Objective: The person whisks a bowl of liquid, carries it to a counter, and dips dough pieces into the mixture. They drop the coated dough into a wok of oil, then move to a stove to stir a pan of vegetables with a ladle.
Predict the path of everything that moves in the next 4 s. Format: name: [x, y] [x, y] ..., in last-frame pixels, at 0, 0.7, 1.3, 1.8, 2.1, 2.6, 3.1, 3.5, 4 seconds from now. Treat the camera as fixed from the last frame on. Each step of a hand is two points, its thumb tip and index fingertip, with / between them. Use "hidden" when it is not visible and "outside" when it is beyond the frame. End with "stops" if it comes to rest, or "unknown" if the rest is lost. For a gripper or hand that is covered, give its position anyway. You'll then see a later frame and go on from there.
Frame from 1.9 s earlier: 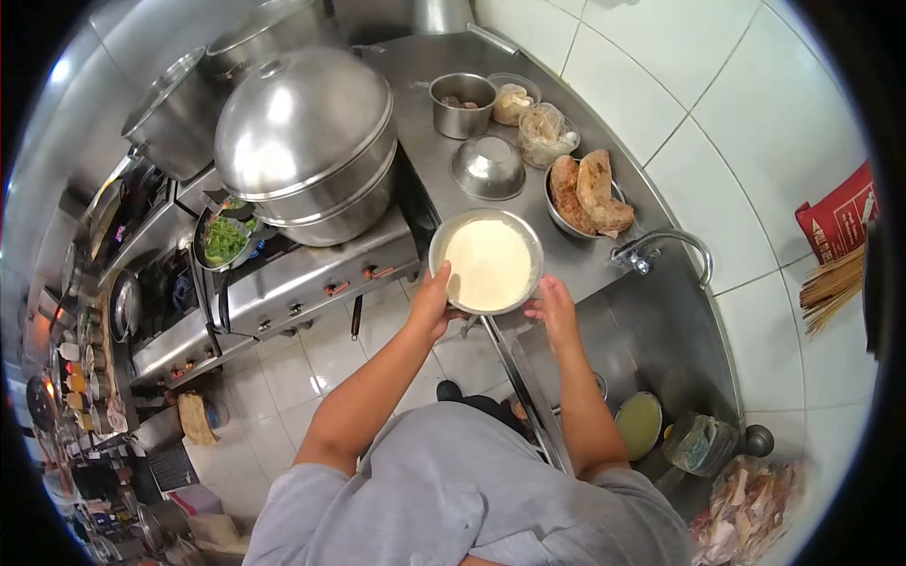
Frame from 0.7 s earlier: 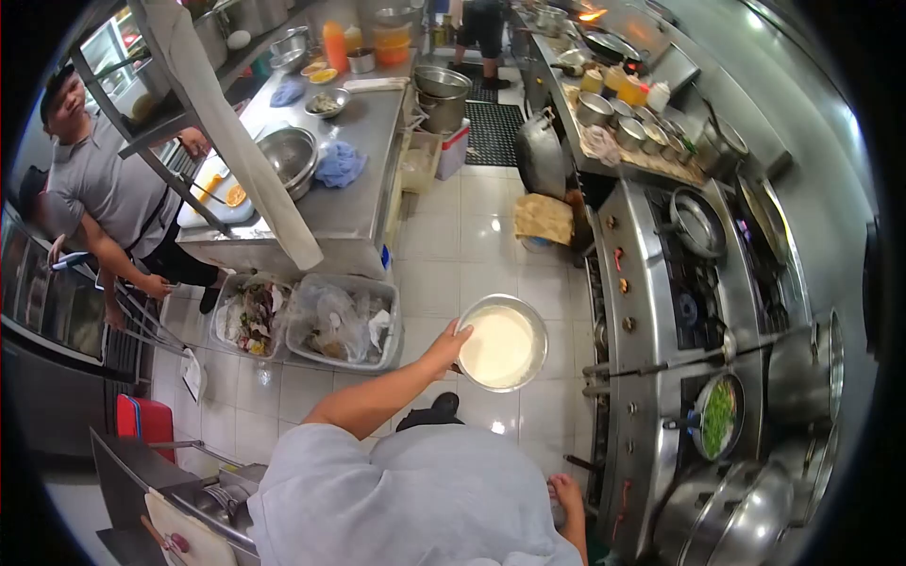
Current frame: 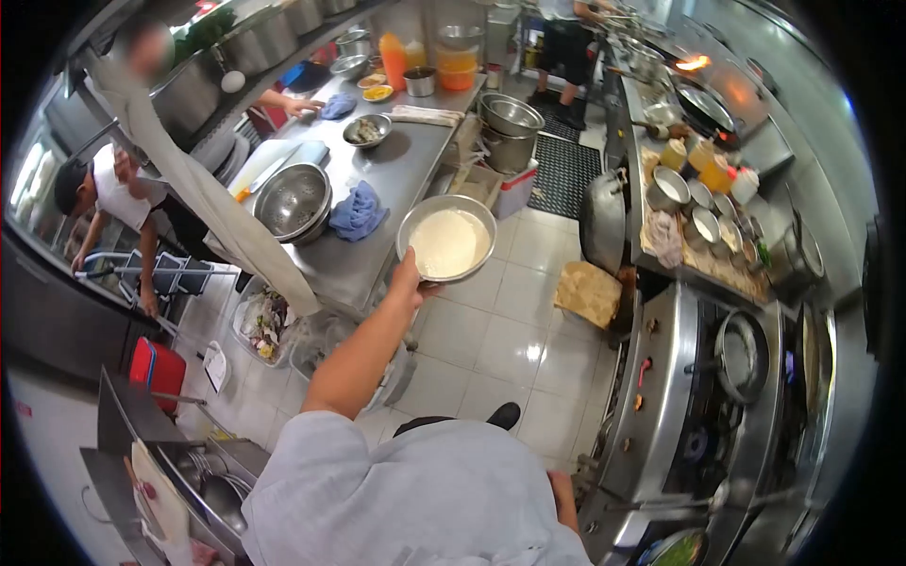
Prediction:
steel bowl of batter: [446, 239] [389, 169] [386, 163] [386, 163] [386, 163] [386, 163] [386, 163] hidden hidden
long white dough roll: [428, 110] [428, 110] [417, 107] [427, 110] [461, 121] [562, 169] [669, 242] [692, 271] [748, 245]
long white dough roll: [425, 115] [425, 115] [415, 112] [423, 114] [458, 126] [553, 169] [656, 237] [683, 263] [718, 236]
long white dough roll: [422, 120] [422, 120] [411, 116] [417, 118] [449, 130] [543, 166] [650, 226] [682, 251] [711, 226]
left hand: [409, 246]/[425, 254] [369, 179]/[379, 192] [401, 211]/[410, 219] [444, 143]/[462, 154] [448, 124]/[466, 124] [553, 157]/[565, 163] [661, 239]/[667, 242] [686, 266]/[692, 269] [717, 241]/[722, 241]
right hand: [549, 470]/[545, 470] [514, 220]/[517, 219] [439, 125]/[437, 108] [442, 127]/[440, 113] [479, 140]/[480, 123] [576, 158]/[579, 162] [680, 224]/[676, 227] [701, 262]/[699, 263] [749, 253]/[755, 256]

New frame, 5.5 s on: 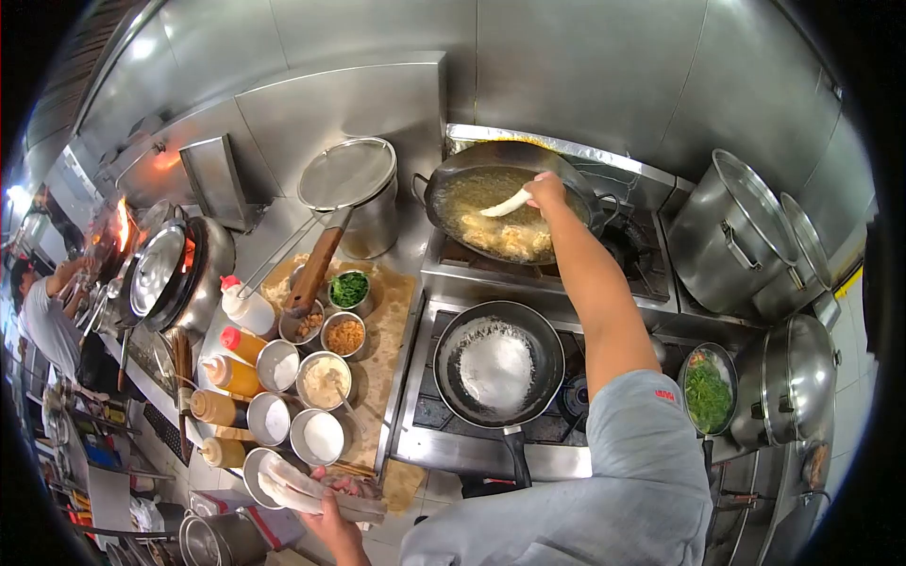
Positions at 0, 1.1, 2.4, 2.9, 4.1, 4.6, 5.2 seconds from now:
long white dough roll: [319, 490] [360, 552] [488, 164] [503, 185] hidden hidden hidden
long white dough roll: [309, 502] [350, 524] [252, 526] [248, 524] [417, 520] [480, 226] [476, 160]
left hand: [327, 490]/[295, 475] [382, 548]/[372, 519] [266, 521]/[241, 502] [266, 516]/[239, 502] [438, 529]/[437, 503] [397, 420]/[382, 384] [363, 546]/[357, 541]
right hand: [522, 187]/[532, 181] outside/[354, 541] [494, 127]/[505, 121] [522, 169]/[527, 172] [410, 552]/[400, 522] [487, 153]/[488, 133] [485, 133]/[492, 126]

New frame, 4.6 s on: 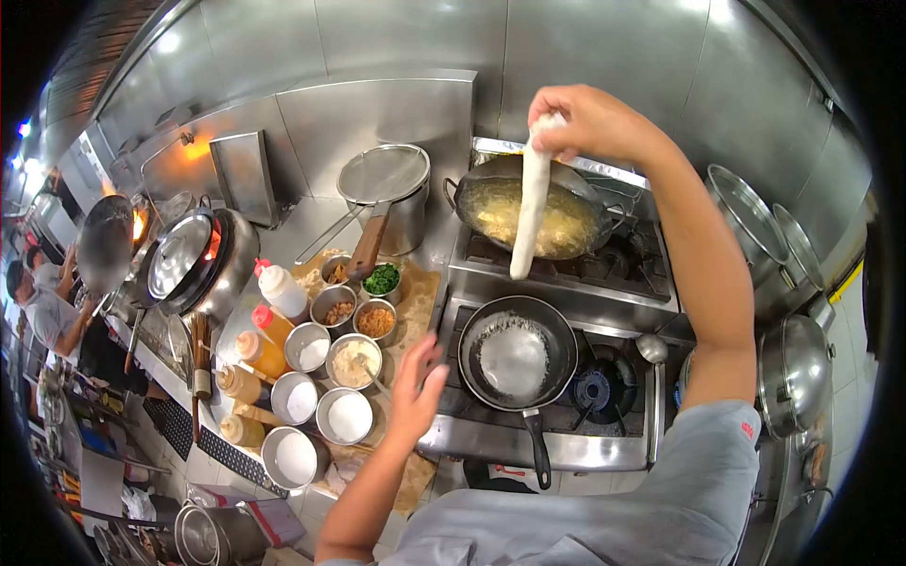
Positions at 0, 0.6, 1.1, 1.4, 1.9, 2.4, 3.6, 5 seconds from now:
long white dough roll: [532, 198] [501, 169] [558, 201] hidden hidden hidden hidden hidden
long steel ladle: [657, 396] [657, 396] [657, 396] [657, 396] [657, 396] [657, 396] [657, 396] [722, 443]
left hand: [444, 375]/[432, 343] [383, 529]/[375, 525] [390, 539]/[379, 534] [376, 546]/[370, 542] [379, 548]/[376, 550] [440, 537]/[439, 540] [466, 553]/[462, 550] [575, 542]/[566, 540]
right hand: [541, 146]/[540, 133] [510, 146]/[516, 140] [569, 188]/[571, 184] [615, 218]/[617, 208] [567, 563]/[573, 556] [582, 565]/[579, 563] [638, 510]/[648, 503] [732, 495]/[736, 478]

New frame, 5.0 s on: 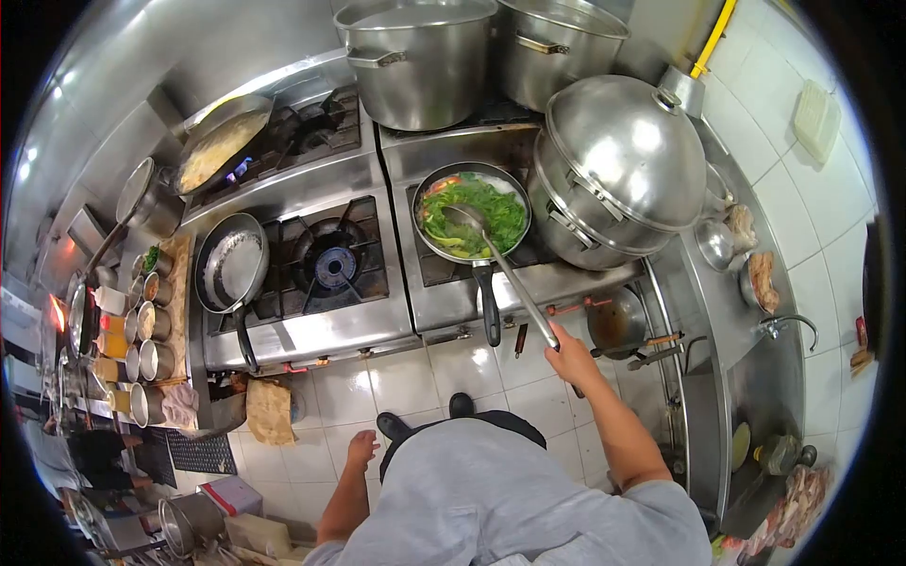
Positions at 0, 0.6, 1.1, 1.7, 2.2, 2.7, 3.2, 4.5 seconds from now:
long steel ladle: [510, 276] [531, 258] [512, 292] [524, 248] [509, 242] [522, 283] [542, 243] [530, 279]
left hand: [373, 432]/[373, 432] [373, 456]/[375, 457] [374, 440]/[376, 441] [375, 452]/[376, 454] [374, 441]/[375, 442] stops
right hand: [548, 350]/[551, 322] [562, 336]/[567, 309] [542, 355]/[535, 343] [541, 312]/[537, 296] [533, 299]/[535, 277] [554, 320]/[536, 315] [566, 304]/[559, 291] [542, 340]/[545, 327]

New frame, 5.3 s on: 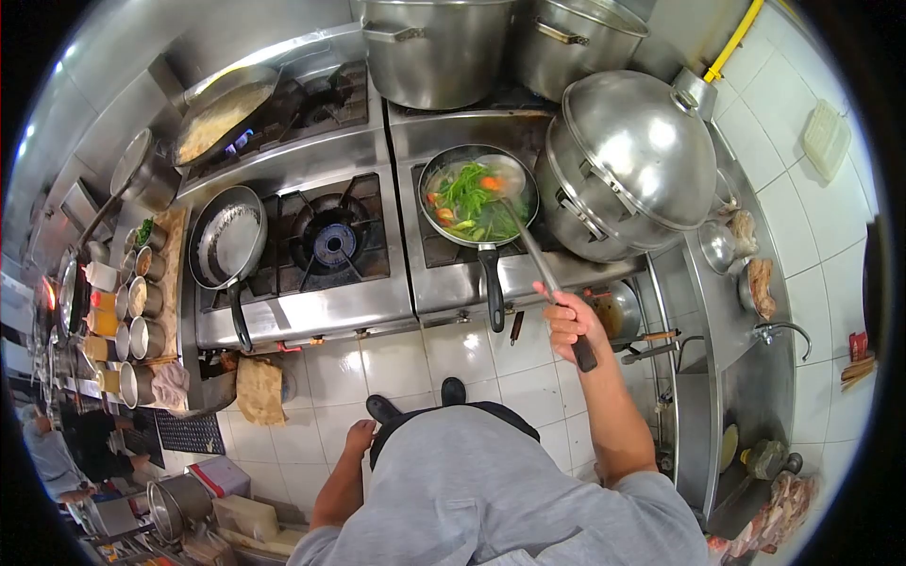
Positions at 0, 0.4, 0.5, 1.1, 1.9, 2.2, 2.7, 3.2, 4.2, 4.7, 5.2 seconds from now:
long steel ladle: [538, 262] [549, 231] [546, 230] [520, 276] [547, 252] [549, 244] [537, 278] [547, 245] [532, 280] [527, 262] [547, 243]
right hand: [559, 294]/[537, 284] [558, 290]/[563, 274] [559, 294]/[571, 270] [558, 343]/[561, 313] [573, 319]/[580, 291] [565, 301]/[571, 285] [567, 311]/[546, 305] [562, 296]/[555, 290] [560, 340]/[552, 331] [551, 296]/[530, 287] [559, 309]/[568, 288]

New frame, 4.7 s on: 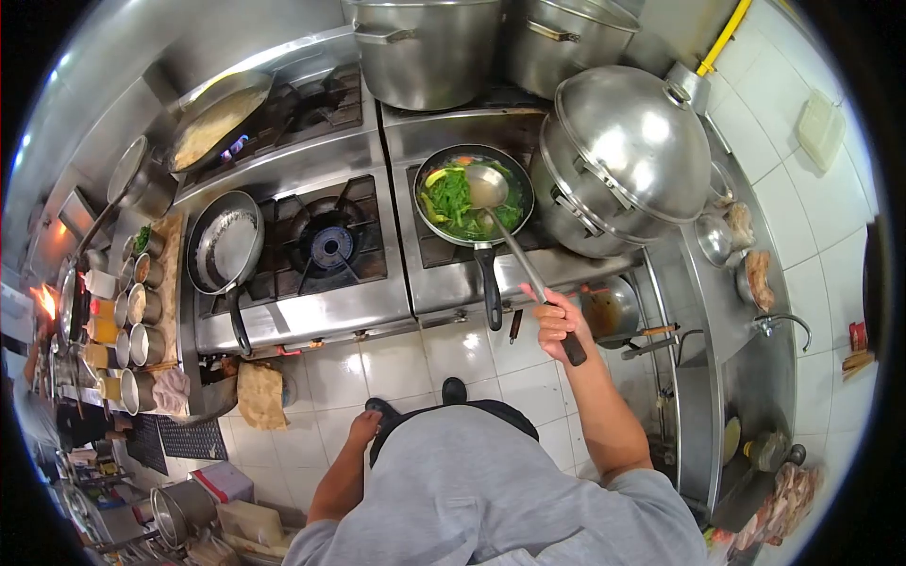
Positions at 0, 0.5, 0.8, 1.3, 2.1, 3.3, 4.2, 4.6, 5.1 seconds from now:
long steel ladle: [522, 259] [542, 240] [522, 254] [523, 270] [506, 272] [524, 230] [510, 246] [529, 240] [508, 269]
right hand: [548, 292]/[526, 284] [555, 306]/[564, 285] [546, 320]/[552, 293] [556, 339]/[560, 314] [536, 343]/[543, 315] [538, 285]/[538, 272] [542, 305]/[537, 291] [554, 309]/[558, 285] [541, 343]/[542, 316]

